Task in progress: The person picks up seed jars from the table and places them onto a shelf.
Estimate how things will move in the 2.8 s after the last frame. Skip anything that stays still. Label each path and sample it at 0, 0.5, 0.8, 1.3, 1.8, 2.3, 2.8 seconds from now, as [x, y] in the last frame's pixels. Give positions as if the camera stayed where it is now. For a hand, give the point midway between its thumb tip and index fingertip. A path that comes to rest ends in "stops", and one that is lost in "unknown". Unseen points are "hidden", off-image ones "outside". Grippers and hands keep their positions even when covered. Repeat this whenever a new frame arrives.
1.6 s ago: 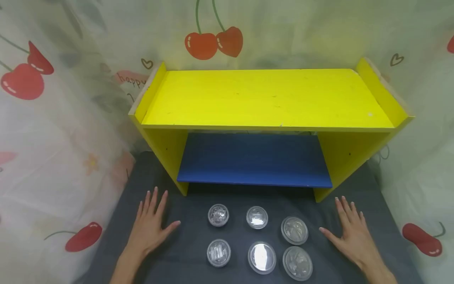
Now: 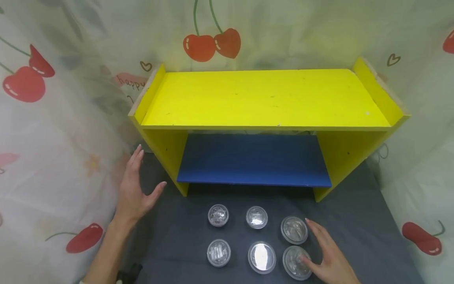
large clear lidded seed jar: [297, 263] [297, 263] [297, 263] [297, 263] [296, 263] [294, 258] [295, 251]
left hand: [156, 166] [153, 153] [152, 149] [150, 137] [149, 120] [144, 107] [144, 100]
right hand: [299, 235] [294, 245] [292, 249] [292, 250] [289, 255] [287, 250] [289, 246]

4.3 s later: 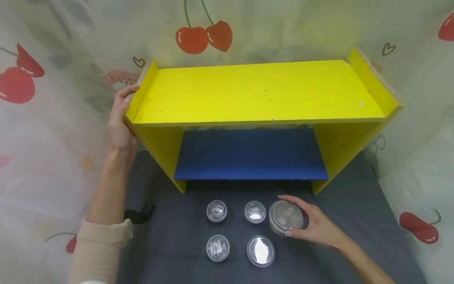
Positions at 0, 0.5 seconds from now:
large clear lidded seed jar: [286, 217] [274, 204]
right hand: [280, 211] [269, 200]

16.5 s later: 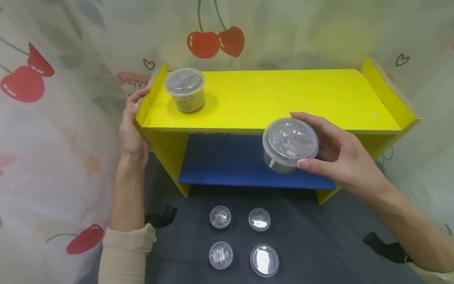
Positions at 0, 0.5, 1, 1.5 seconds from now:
large clear lidded seed jar: [289, 144] [283, 118] [273, 92] [263, 84]
right hand: [293, 140] [287, 111] [277, 86] [268, 76]

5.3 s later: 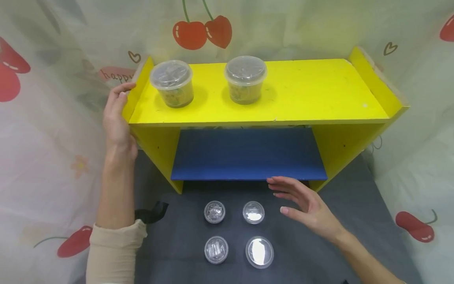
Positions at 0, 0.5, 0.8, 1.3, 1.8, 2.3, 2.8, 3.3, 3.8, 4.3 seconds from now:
large clear lidded seed jar: [260, 252] [260, 252] [260, 252] [260, 252] [260, 252] [260, 251] [257, 252] [257, 244] [259, 229] [265, 216]
right hand: [277, 192] [266, 211] [264, 218] [258, 234] [258, 242] [256, 245] [251, 247] [251, 240] [254, 225] [259, 211]

